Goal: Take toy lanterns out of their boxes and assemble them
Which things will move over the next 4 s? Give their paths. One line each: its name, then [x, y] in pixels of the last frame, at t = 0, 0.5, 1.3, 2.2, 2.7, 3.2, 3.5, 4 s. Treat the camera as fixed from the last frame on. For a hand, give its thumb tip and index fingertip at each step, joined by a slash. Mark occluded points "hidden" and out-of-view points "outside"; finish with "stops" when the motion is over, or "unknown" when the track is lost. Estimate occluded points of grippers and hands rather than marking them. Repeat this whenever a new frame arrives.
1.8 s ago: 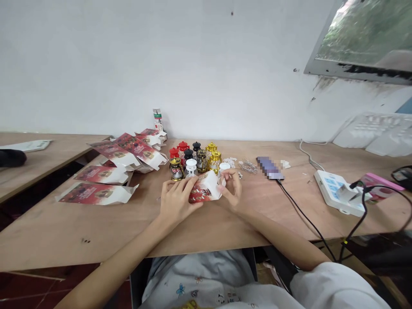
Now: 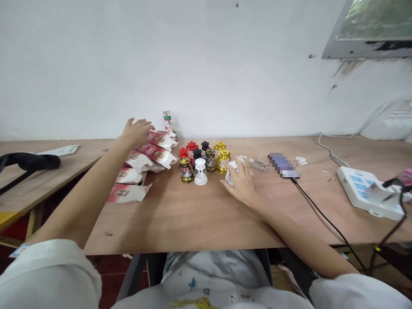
red printed cardboard box: [156, 139] [165, 142] stops
white toy lantern: [232, 173] [227, 174] [206, 173] [213, 186] [210, 179] [214, 183] [216, 197] [198, 198]
left hand: [149, 133]/[153, 129] [218, 193]/[217, 173] [202, 174]/[199, 171] [206, 178]/[203, 184] [202, 176]/[200, 178] [206, 181]/[200, 174] [209, 188]/[206, 174] [193, 176]/[209, 174]
right hand: [225, 179]/[224, 164] [222, 181]/[234, 163] [227, 175]/[227, 179] [218, 183]/[220, 178] [233, 169]/[229, 171] [241, 165]/[246, 168] [256, 163]/[259, 164] [263, 158]/[265, 162]

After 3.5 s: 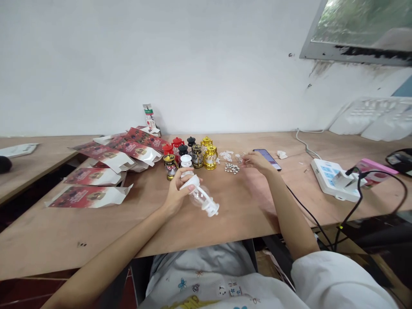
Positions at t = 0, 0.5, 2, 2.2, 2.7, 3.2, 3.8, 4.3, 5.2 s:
white toy lantern: [201, 196] [183, 197] [195, 190] [194, 189] [197, 191] [199, 192] [198, 185] stops
small thin metal tool: hidden [253, 152] hidden hidden [203, 184] [204, 183] [207, 176] [202, 180] [204, 178]
left hand: [195, 185]/[192, 171] [178, 174]/[195, 172] [200, 196]/[200, 185] [201, 193]/[199, 185] [201, 194]/[200, 187] [202, 192]/[201, 188] [199, 188]/[197, 180] stops
right hand: [242, 158]/[244, 160] [249, 154]/[250, 157] [199, 193]/[199, 194] [200, 191]/[198, 193] [204, 184]/[203, 185] [206, 182]/[205, 185] [210, 177]/[209, 178] [206, 183]/[204, 181] [209, 177]/[208, 180]

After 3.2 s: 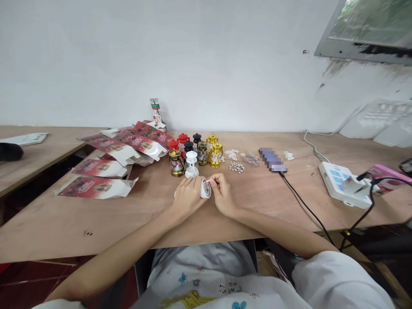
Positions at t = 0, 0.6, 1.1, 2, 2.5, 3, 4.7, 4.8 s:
white toy lantern: [203, 189] [202, 182] [199, 180] [201, 181] [204, 181] [214, 176] [214, 180] [215, 180]
left hand: [206, 189]/[205, 185] [203, 185]/[202, 177] [203, 181]/[199, 175] [203, 184]/[200, 178] [204, 182]/[203, 178] [214, 175]/[213, 173] [218, 183]/[214, 171] [218, 182]/[216, 170]
right hand: [211, 180]/[210, 182] [215, 174]/[213, 176] [211, 180]/[209, 179] [214, 175]/[213, 178] [214, 173]/[212, 176] [224, 166]/[222, 170] unknown

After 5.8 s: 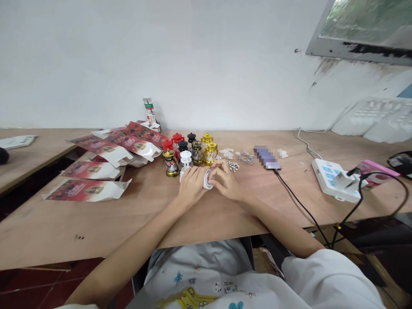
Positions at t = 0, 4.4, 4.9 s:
white toy lantern: [207, 179] [204, 164] [204, 164]
left hand: [213, 179]/[209, 172] [167, 278]/[162, 284] [161, 254]/[157, 262]
right hand: [209, 180]/[210, 180] [236, 261]/[241, 266] [228, 256]/[224, 256]

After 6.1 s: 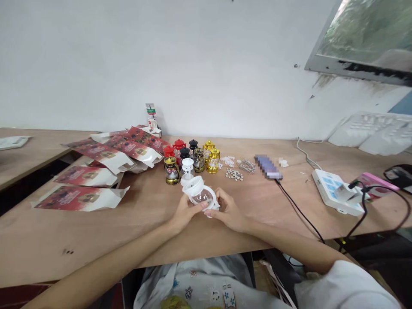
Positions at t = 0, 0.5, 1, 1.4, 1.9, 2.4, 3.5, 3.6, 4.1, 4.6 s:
white toy lantern: [202, 195] [194, 182] [204, 191] [201, 191] [202, 191] [201, 189] [198, 192] [200, 192] [203, 192] [204, 192]
left hand: [208, 201]/[205, 190] [200, 191]/[194, 177] [204, 200]/[204, 185] [204, 196]/[201, 185] [203, 196]/[200, 186] [205, 194]/[201, 184] [203, 196]/[200, 182] [203, 196]/[201, 183] [206, 196]/[203, 183] [207, 197]/[203, 184]
right hand: [206, 211]/[216, 205] [241, 173]/[239, 172] [233, 173]/[232, 174] [207, 192]/[207, 194] [209, 192]/[212, 195] [209, 195]/[202, 188] [231, 176]/[232, 178] [232, 176]/[232, 177] [215, 194]/[210, 192] [208, 197]/[204, 197]

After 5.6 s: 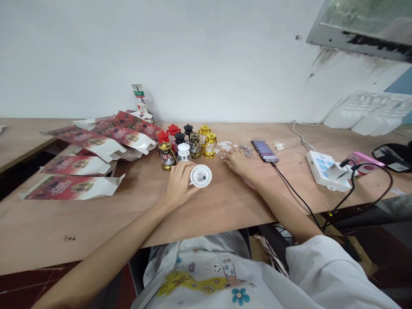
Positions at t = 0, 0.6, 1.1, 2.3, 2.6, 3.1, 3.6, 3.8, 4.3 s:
small white battery cover: hidden hidden hidden hidden hidden [211, 160] [205, 170] [206, 170] [204, 176]
right hand: [225, 159]/[225, 159] [222, 157]/[221, 158] [205, 176]/[204, 179] [227, 151]/[224, 150] [228, 145]/[223, 145] [214, 160]/[213, 157] [208, 170]/[207, 168] [208, 170]/[207, 170] [203, 172]/[206, 175]

